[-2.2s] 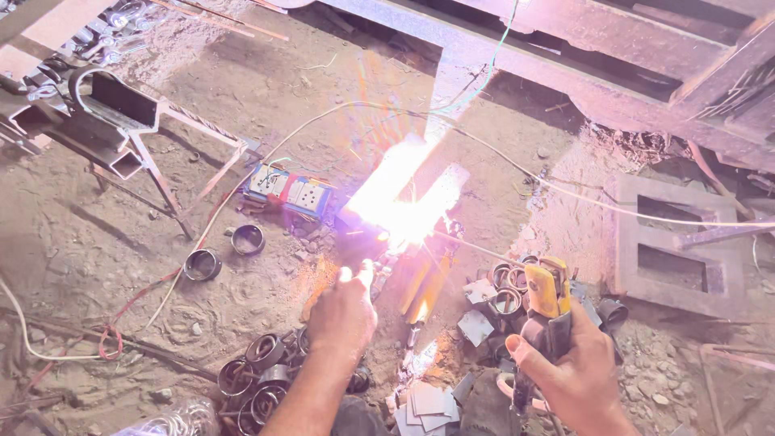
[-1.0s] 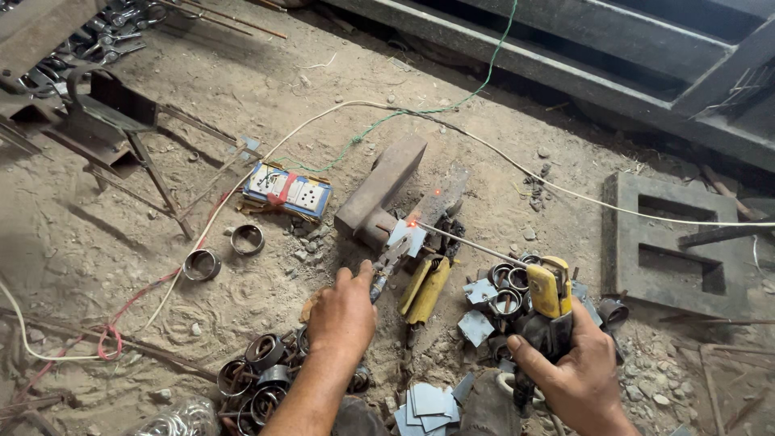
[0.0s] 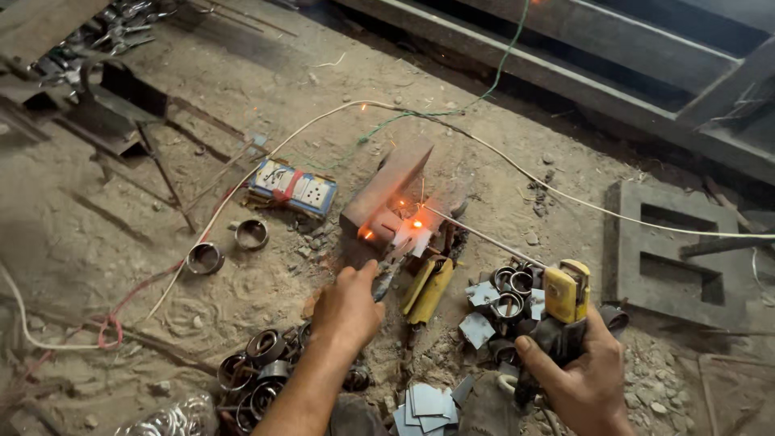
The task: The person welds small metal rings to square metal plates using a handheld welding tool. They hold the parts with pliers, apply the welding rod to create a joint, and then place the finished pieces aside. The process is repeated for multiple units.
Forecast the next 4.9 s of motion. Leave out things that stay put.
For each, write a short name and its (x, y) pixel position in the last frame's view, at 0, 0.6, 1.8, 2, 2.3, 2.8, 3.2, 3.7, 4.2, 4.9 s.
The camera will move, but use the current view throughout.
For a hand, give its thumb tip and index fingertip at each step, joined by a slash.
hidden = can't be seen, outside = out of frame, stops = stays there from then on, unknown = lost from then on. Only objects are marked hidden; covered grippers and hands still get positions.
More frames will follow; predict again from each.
yellow and black electrode holder with welding rod: (564, 312) (533, 319) (534, 316) (537, 318) (542, 316) (537, 315) stops
left hand: (377, 308)/(371, 268) (374, 305)/(366, 270) (370, 302)/(366, 274) (373, 308)/(363, 275) (363, 300)/(364, 273) (368, 306)/(365, 271) (380, 304)/(367, 268) (375, 307)/(367, 269) (372, 303)/(367, 267) (378, 301)/(367, 269)
right hand: (523, 341)/(547, 314) (498, 352)/(519, 324) (500, 349)/(518, 322) (501, 350)/(518, 318) (505, 348)/(528, 314) (501, 347)/(522, 319) stops

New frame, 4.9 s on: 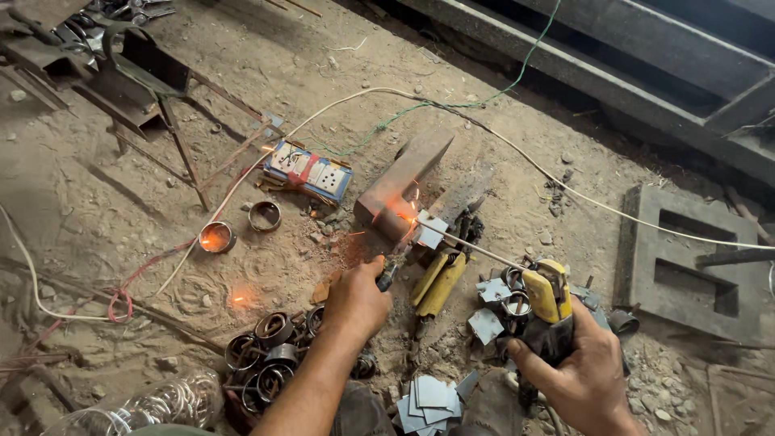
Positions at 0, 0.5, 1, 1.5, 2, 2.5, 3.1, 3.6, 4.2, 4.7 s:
yellow and black electrode holder with welding rod: (550, 311) (563, 314) (552, 311) (549, 312) (566, 313) (560, 313) (573, 350) (538, 365) (536, 364) (547, 366)
left hand: (389, 292)/(379, 260) (390, 290)/(377, 266) (384, 297)/(377, 260) (379, 288)/(373, 281) (385, 296)/(377, 259) (386, 297)/(378, 259) (379, 304)/(369, 264) (374, 307)/(368, 269) (369, 299)/(364, 285) (375, 303)/(366, 272)
right hand: (513, 342)/(535, 314) (522, 340)/(545, 308) (515, 341)/(536, 310) (516, 344)/(536, 311) (526, 343)/(550, 314) (524, 343)/(545, 316) (535, 380)/(559, 337) (504, 391)/(530, 360) (504, 396)/(527, 354) (508, 391)/(532, 354)

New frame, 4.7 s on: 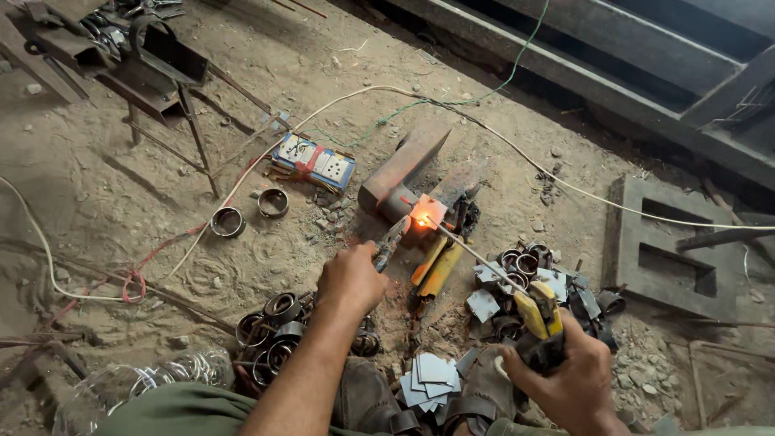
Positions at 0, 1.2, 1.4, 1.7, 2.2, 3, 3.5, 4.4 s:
yellow and black electrode holder with welding rod: (542, 327) (574, 323) (574, 319) (564, 319) (572, 320) (570, 317) (566, 313) (574, 318)
metal pliers with dark handles: (387, 247) (386, 247) (384, 241) (388, 240) (395, 242) (406, 251) stops
left hand: (381, 278)/(372, 250) (373, 275)/(371, 253) (376, 275)/(368, 248) (388, 272)/(372, 233) (397, 273)/(379, 234) (401, 283)/(390, 243) (393, 281)/(386, 247) (400, 284)/(390, 245)
right hand: (507, 351)/(529, 318) (533, 344)/(560, 315) (534, 340)/(557, 316) (529, 344)/(547, 314) (534, 344)/(556, 316) (533, 341)/(550, 325) (529, 338)/(546, 317) (537, 341)/(555, 327)

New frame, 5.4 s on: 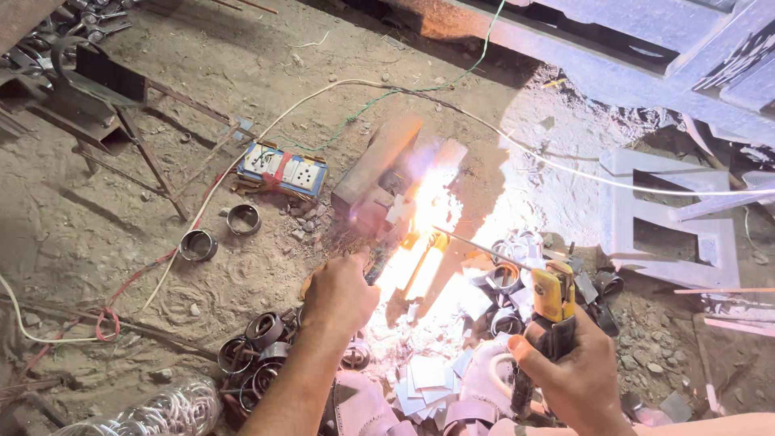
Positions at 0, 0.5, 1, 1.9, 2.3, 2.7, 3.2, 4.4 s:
yellow and black electrode holder with welding rod: (553, 310) (575, 309) (555, 316) (526, 331) (566, 319) (572, 313) (578, 303) (590, 241)
metal pliers with dark handles: (378, 258) (382, 254) (360, 239) (365, 252) (365, 246) (367, 246) (365, 243) (349, 244)
left hand: (371, 287)/(364, 251) (382, 287)/(365, 248) (366, 273)/(343, 236) (362, 280)/(349, 247) (364, 280)/(348, 242) (367, 280)/(350, 242) (367, 281)/(348, 239) (340, 271)/(332, 255)
right hand: (517, 341)/(539, 321) (532, 337)/(555, 322) (515, 345)/(535, 322) (491, 359)/(510, 298) (517, 342)/(541, 313) (523, 337)/(547, 318) (529, 327)/(548, 314) (584, 224)/(581, 235)

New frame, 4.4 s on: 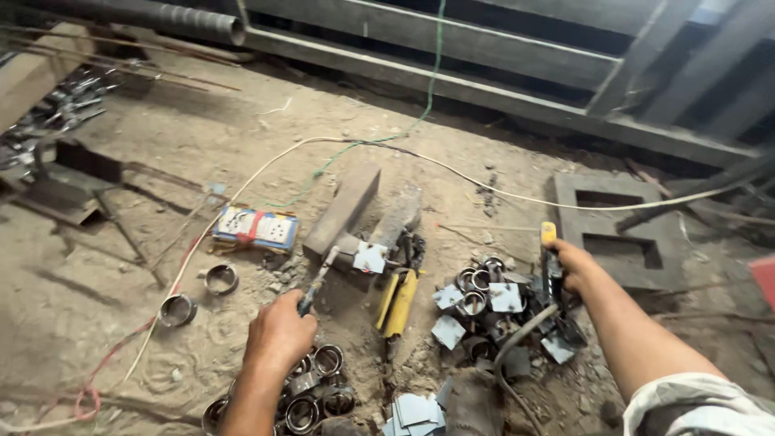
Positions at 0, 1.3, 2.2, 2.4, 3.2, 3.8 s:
yellow and black electrode holder with welding rod: (550, 254) (561, 277) (561, 277) (561, 277) (561, 277) hidden
metal pliers with dark handles: (314, 288) (324, 299) (333, 287) (334, 285) (431, 333) (253, 299)
square metal plate joined to a metal ring: (369, 257) (369, 257) (369, 255) (369, 257) (462, 276) hidden
left hand: (306, 316)/(300, 301) (333, 334)/(333, 322) (336, 316)/(342, 312) (335, 314)/(341, 312) (447, 337)/(441, 340) (253, 396)/(263, 357)
right hand: (538, 240)/(537, 251) outside/(480, 380) outside/(461, 391) outside/(462, 393) outside/(458, 425) (585, 435)/(540, 350)

